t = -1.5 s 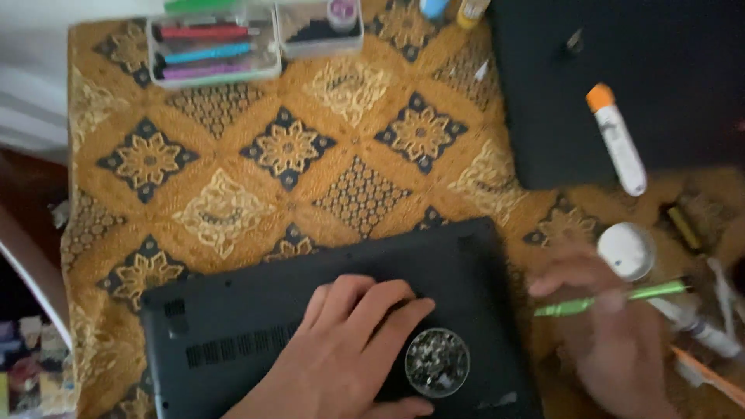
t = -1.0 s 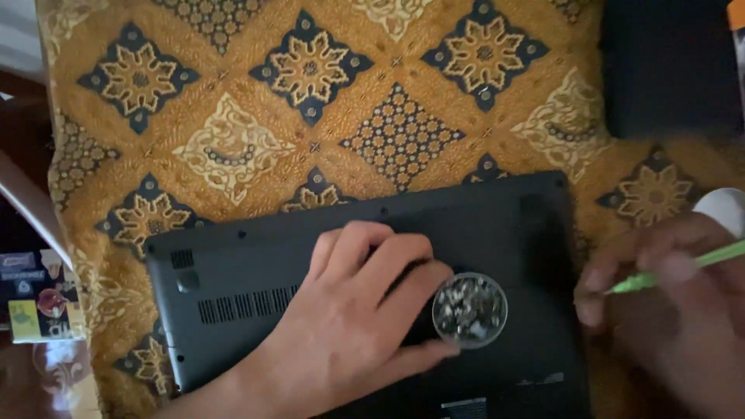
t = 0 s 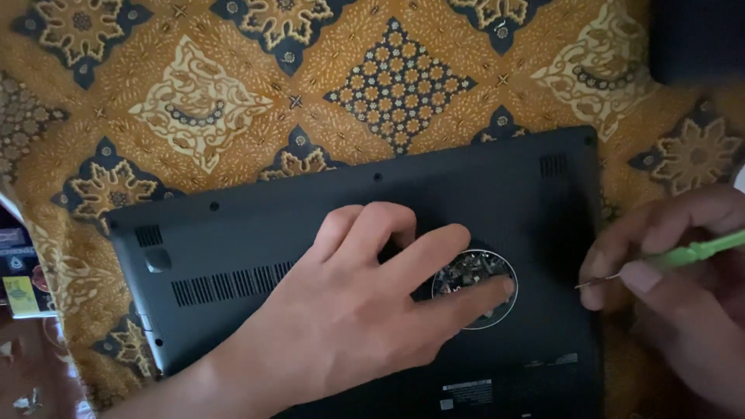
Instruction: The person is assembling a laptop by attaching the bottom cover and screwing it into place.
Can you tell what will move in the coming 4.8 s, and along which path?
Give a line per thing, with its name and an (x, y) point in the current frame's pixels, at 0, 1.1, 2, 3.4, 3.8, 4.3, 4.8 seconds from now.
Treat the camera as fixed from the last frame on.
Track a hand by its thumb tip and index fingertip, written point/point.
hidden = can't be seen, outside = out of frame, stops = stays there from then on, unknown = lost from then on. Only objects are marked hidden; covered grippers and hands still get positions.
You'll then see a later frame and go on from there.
green precision screwdriver: (689, 254) (675, 263) (674, 267) (632, 328) (635, 308) (655, 300) (664, 317)
left hand: (464, 309)/(505, 284) (466, 305)/(501, 277) (444, 292)/(456, 298) (472, 314)/(488, 263) (494, 342)/(507, 266) (470, 303)/(456, 247) (458, 307)/(457, 254)
right hand: (629, 264)/(651, 244) (628, 271)/(647, 246) (629, 277)/(641, 251) (562, 338)/(594, 298) (564, 303)/(599, 278) (563, 309)/(603, 277) (572, 310)/(607, 290)

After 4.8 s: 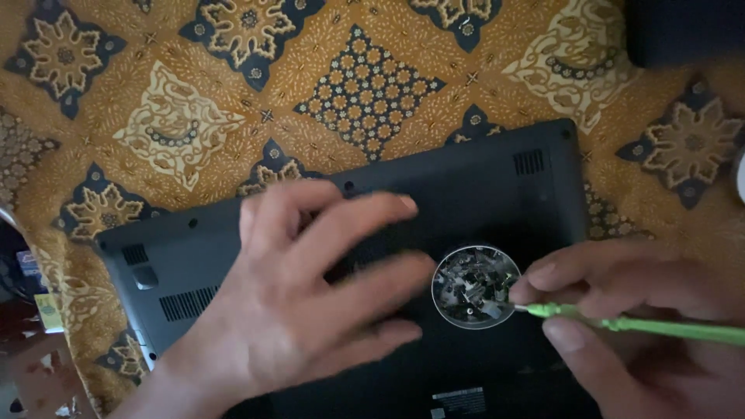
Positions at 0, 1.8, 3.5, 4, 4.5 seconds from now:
green precision screwdriver: (646, 326) (598, 351) (545, 389) (569, 357) (381, 153)
left hand: (429, 320)/(421, 266) (422, 365)/(413, 322) (354, 379)/(423, 357) (363, 296)/(361, 305) (230, 243)/(200, 248)
right hand: (553, 319)/(584, 298) (568, 372)/(579, 326) outside/(582, 399) (494, 362)/(483, 317) (344, 187)/(333, 151)

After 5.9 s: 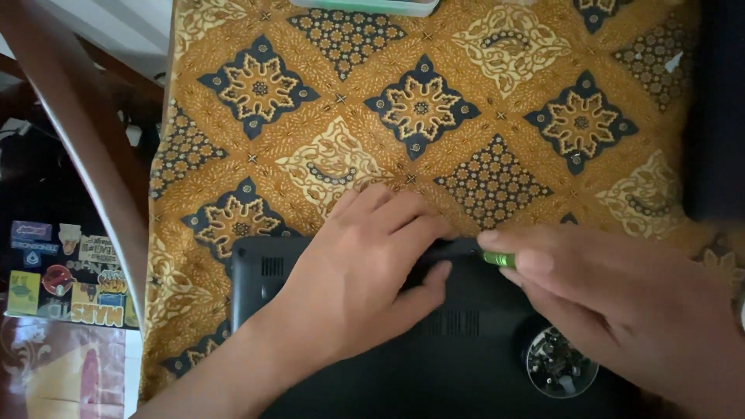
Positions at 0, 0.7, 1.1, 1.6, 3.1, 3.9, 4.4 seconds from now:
green precision screwdriver: (501, 258) (507, 275) (508, 267) (519, 261) (560, 256) outside outside
left hand: (448, 266)/(447, 241) (467, 308)/(444, 238) (466, 308)/(438, 239) (467, 309)/(444, 240) (466, 316)/(440, 248) (612, 412)/(609, 405) (575, 407)/(557, 320)
right hand: (527, 288)/(521, 239) (513, 277)/(494, 241) (537, 270)/(499, 237) (483, 266)/(558, 284) (521, 278)/(571, 187) outside/(596, 390) outside/(617, 370)

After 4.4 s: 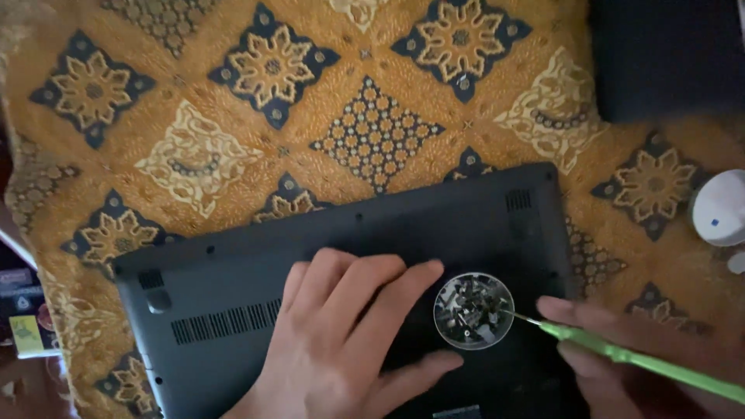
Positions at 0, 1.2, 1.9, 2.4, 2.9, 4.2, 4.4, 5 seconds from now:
green precision screwdriver: (646, 362) (640, 397) (644, 405) (647, 409) (601, 375) (574, 362) (587, 374) (586, 372)
left hand: (463, 356)/(436, 265) (466, 367)/(444, 321) (469, 365)/(472, 349) (469, 359)/(471, 342) (355, 288)/(381, 281) (422, 354)/(422, 317) (453, 399)/(453, 339) (420, 382)/(434, 356)
right hand: (571, 354)/(548, 300) (629, 351)/(565, 366) unknown

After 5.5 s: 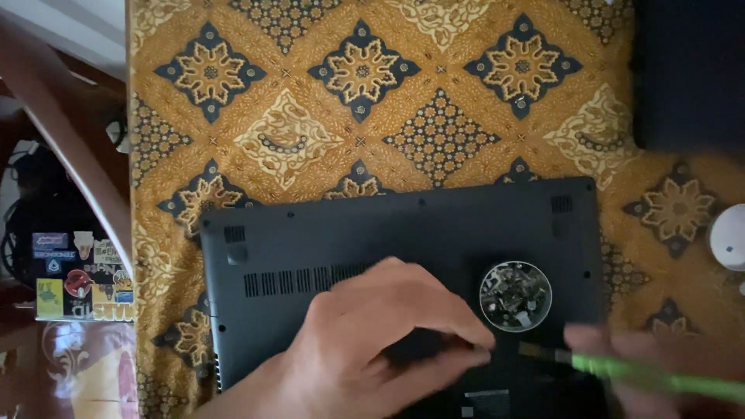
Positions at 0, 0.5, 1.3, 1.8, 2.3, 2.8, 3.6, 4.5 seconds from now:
green precision screwdriver: (646, 375) (679, 399) (470, 290) (437, 196) (414, 210) (403, 208) (442, 194) (438, 192)
left hand: (467, 351)/(478, 321) (460, 401)/(475, 362) (399, 280)/(390, 264) (357, 224)/(395, 174) (380, 230)/(383, 195) (393, 235)/(373, 206) (394, 234)/(377, 197) (395, 237)/(369, 209)
right hand: (684, 359)/(631, 325) outside/(639, 342) (436, 320)/(431, 270) (452, 226)/(445, 164) (426, 226)/(413, 208) (423, 228)/(385, 187) (406, 218)/(450, 215) (424, 222)/(417, 196)

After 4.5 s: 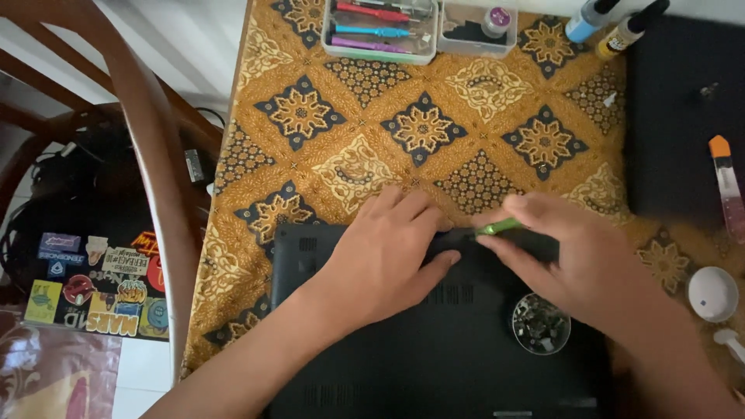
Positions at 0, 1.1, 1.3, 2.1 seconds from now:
green precision screwdriver: (498, 227) (509, 219) (718, 230) (639, 307)
small round tin of screws: (541, 324) (541, 324) (541, 324) (576, 326)
left hand: (456, 261)/(435, 236) (456, 269)/(450, 237) (456, 330)/(435, 236) (428, 402)/(382, 269)
right hand: (485, 249)/(479, 229) (477, 231)/(517, 196) (639, 255)/(702, 178) (558, 379)/(577, 298)

